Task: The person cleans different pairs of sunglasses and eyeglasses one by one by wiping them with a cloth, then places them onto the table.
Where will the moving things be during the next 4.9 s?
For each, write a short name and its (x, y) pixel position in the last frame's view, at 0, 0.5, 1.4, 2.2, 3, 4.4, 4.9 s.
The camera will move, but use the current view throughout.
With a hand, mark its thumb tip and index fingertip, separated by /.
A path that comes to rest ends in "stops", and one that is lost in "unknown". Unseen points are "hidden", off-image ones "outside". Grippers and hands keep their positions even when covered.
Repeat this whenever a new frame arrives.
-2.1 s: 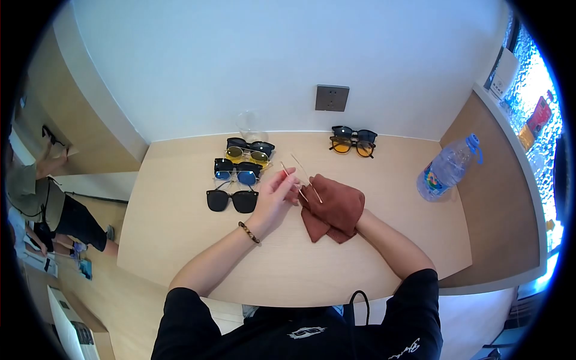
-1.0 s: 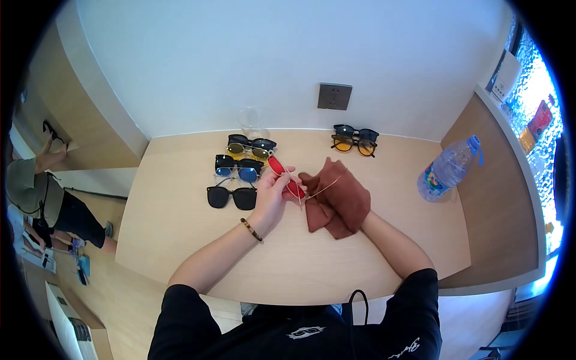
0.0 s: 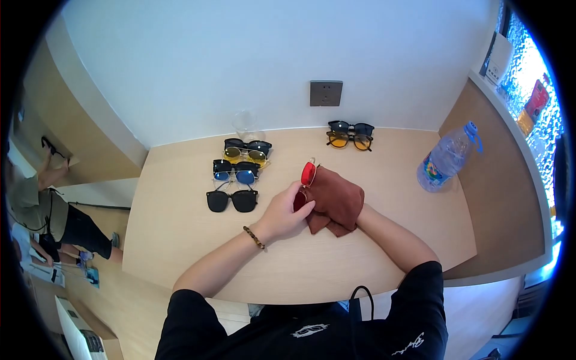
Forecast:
red-lens wire sunglasses: (304, 185) (283, 193) (233, 204) (236, 212) stops
orange-lens dark-framed glasses: (349, 140) (349, 140) (349, 140) (349, 140) (355, 139) (324, 157) (313, 152)
brown cleaning cloth: (335, 200) (335, 195) (333, 197) (342, 192) (352, 188) (339, 192) (341, 192)
left hand: (310, 198)/(311, 189) (286, 205)/(284, 192) (231, 208)/(232, 201) (238, 208)/(239, 200) (335, 147)/(339, 131) (313, 174)/(316, 163) (298, 163)/(300, 147)
right hand: (310, 198)/(303, 190) (321, 184)/(322, 184) (322, 195)/(314, 195) (331, 181)/(330, 183) (343, 162)/(348, 167) (323, 168)/(323, 162) (321, 177)/(318, 170)

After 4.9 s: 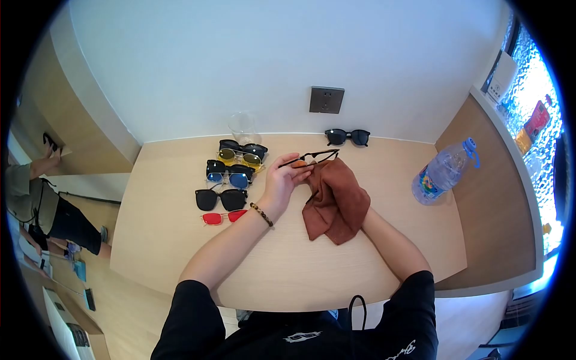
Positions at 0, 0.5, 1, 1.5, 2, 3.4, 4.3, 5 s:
orange-lens dark-framed glasses: (311, 159) (309, 157) (313, 160) (313, 158) (320, 179) (337, 155) (320, 163) (303, 150)
brown cleaning cloth: (336, 201) (338, 201) (339, 199) (343, 199) (347, 204) (341, 198) (339, 200) (346, 172)
left hand: (294, 170)/(298, 154) (287, 167)/(298, 157) (293, 166)/(302, 158) (284, 154)/(301, 160) (302, 162)/(313, 168) (302, 168)/(286, 153) (317, 188)/(316, 162) (302, 172)/(293, 152)
right hand: (317, 185)/(314, 178) (325, 173)/(316, 168) (330, 168)/(327, 171) (346, 154)/(330, 163) (323, 186)/(314, 177) (336, 165)/(330, 165) (327, 189)/(325, 176) (373, 149)/(352, 143)

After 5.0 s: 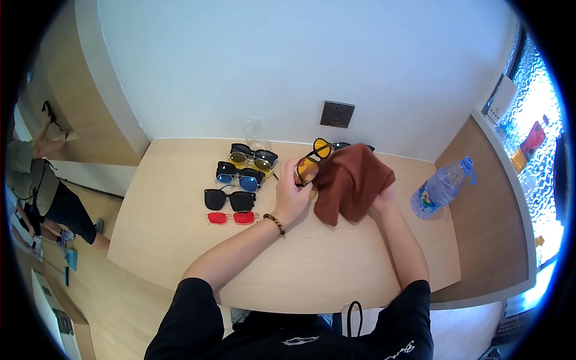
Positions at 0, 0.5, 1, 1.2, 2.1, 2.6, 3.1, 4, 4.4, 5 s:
orange-lens dark-framed glasses: (314, 159) (335, 180) (339, 188) (334, 191) (318, 181) (315, 168) (313, 164) (293, 160) (320, 175) (312, 165)
brown cleaning cloth: (352, 183) (344, 192) (348, 192) (348, 191) (340, 184) (334, 185) (334, 184) (341, 188) (344, 195) (335, 199)
left hand: (310, 180)/(304, 160) (324, 203)/(325, 179) (338, 208)/(335, 180) (334, 208)/(338, 187) (324, 200)/(323, 197) (323, 183)/(319, 174) (322, 183)/(314, 165) (287, 166)/(294, 160) (310, 179)/(318, 176) (302, 173)/(307, 168)
right hand: (378, 163)/(359, 156) (348, 167)/(331, 170) (352, 170)/(331, 171) (360, 171)/(341, 169) (353, 170)/(340, 167) (344, 177)/(336, 171) (341, 179)/(337, 170) (360, 170)/(353, 172) (352, 164)/(342, 168) (342, 171)/(331, 174)

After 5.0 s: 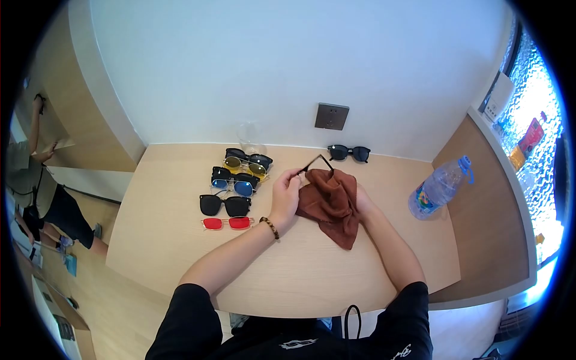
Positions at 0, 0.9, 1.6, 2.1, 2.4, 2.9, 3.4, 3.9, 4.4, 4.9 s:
orange-lens dark-framed glasses: (307, 168) (322, 181) (319, 172) (324, 182) (320, 180) (267, 225) (221, 232) (226, 232) (214, 230) (214, 230)
left hand: (296, 177)/(302, 172) (318, 189)/(321, 179) (319, 187)/(315, 177) (324, 197)/(324, 186) (320, 196)/(318, 185) (263, 242)/(261, 214) (216, 243)/(218, 223) (225, 237)/(231, 216) (331, 157)/(332, 149) (341, 161)/(343, 149)
right hand: (337, 174)/(327, 178) (324, 192)/(316, 188) (337, 185)/(330, 181) (336, 185)/(331, 179) (346, 177)/(340, 173) (339, 178)/(333, 175) (340, 177)/(332, 177) (350, 167)/(337, 165) (331, 190)/(329, 179) (341, 174)/(328, 176)

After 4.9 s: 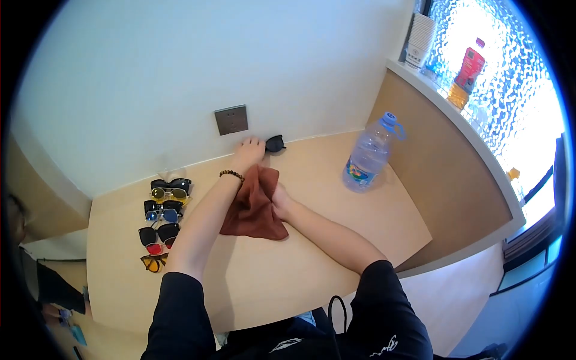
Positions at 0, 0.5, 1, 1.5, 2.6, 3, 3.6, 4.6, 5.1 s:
black rounded sunglasses: (269, 145) (205, 148) (198, 177) (210, 192) (212, 188) (216, 191) (217, 192) (203, 190) (250, 233)
brown cleaning cloth: (255, 206) (244, 204) (236, 220) (243, 220) (245, 215) (247, 211) (246, 210) (242, 213) (248, 236)
left hand: (261, 159)/(260, 146) (208, 157)/(204, 148) (189, 179)/(195, 174) (214, 194)/(216, 193) (216, 191)/(210, 187) (207, 190)/(197, 169) (197, 188)/(194, 182) (179, 181)/(182, 175) (227, 202)/(231, 199)
right hand: (257, 174)/(246, 179) (258, 165)/(239, 174) (222, 242)/(224, 228) (223, 220)/(220, 209) (221, 203)/(220, 194) (241, 186)/(230, 185) (239, 183)/(230, 183) (225, 213)/(230, 206) (238, 227)/(229, 224)

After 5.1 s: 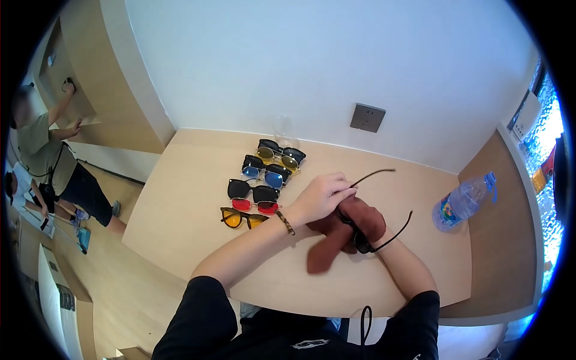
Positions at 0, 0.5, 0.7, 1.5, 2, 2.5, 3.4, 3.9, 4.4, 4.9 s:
black rounded sunglasses: (353, 228) (333, 191) (329, 184) (335, 183) (342, 185) (341, 195) (334, 203) (349, 198) (341, 172) (353, 195)
brown cleaning cloth: (345, 229) (347, 218) (346, 218) (356, 205) (360, 206) (360, 212) (351, 220) (359, 214) (362, 209) (364, 207)
left hand: (351, 192)/(353, 190) (323, 158)/(324, 156) (316, 149)/(318, 145) (326, 161)/(328, 157) (336, 193)/(337, 164) (336, 197)/(342, 165) (338, 186)/(331, 173) (356, 210)/(346, 196) (346, 181)/(341, 178) (351, 208)/(353, 195)
right hand: (339, 217)/(332, 211) (340, 203)/(333, 211) (344, 192)/(334, 209) (357, 178)/(340, 187) (362, 177)/(338, 181) (345, 192)/(329, 184) (338, 205)/(330, 208) (354, 188)/(350, 190) (355, 192)/(359, 197) (375, 177)/(360, 186)

